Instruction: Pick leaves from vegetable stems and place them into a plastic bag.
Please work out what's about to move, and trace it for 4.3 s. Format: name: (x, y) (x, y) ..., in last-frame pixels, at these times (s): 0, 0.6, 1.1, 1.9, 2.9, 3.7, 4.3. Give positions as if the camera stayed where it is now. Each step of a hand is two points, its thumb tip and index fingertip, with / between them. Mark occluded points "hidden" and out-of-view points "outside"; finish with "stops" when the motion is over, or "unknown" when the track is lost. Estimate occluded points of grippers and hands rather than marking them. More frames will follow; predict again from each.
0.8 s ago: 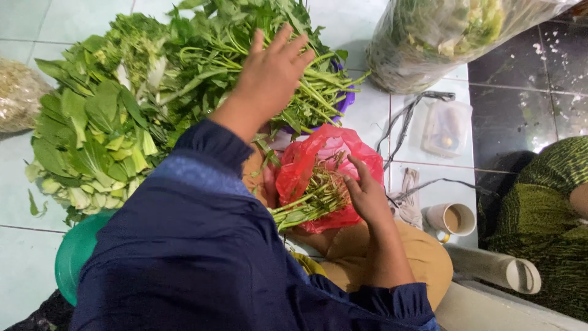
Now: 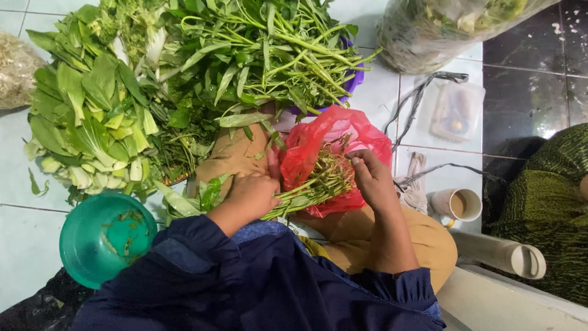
bunch of water spinach with roots: (289, 201) (302, 200) (302, 200) (302, 200) (302, 200) (289, 203) (285, 186)
left hand: (279, 197)/(277, 190) (279, 196)/(276, 195) (287, 200)/(287, 198) (298, 45)/outside (281, 97)/(278, 92) (271, 223)/(270, 209) (262, 196)/(263, 194)
right hand: (358, 159)/(347, 155) (351, 170)/(346, 140) (346, 165)/(340, 159) (347, 156)/(343, 155) (354, 160)/(349, 151) (355, 167)/(359, 158) (340, 174)/(342, 151)

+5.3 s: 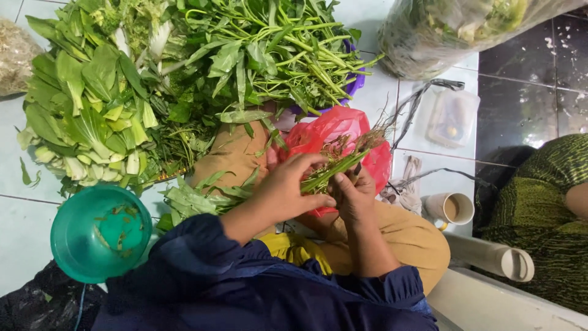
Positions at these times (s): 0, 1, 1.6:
bunch of water spinach with roots: (311, 183) (324, 176) (297, 188)
small dark knife: (356, 171) (367, 163) (366, 159)
left hand: (332, 198)/(325, 165) (330, 174)/(325, 167) (314, 151)/(314, 153)
right hand: (338, 173)/(343, 171) (348, 169)/(354, 174) (346, 170)/(347, 159)

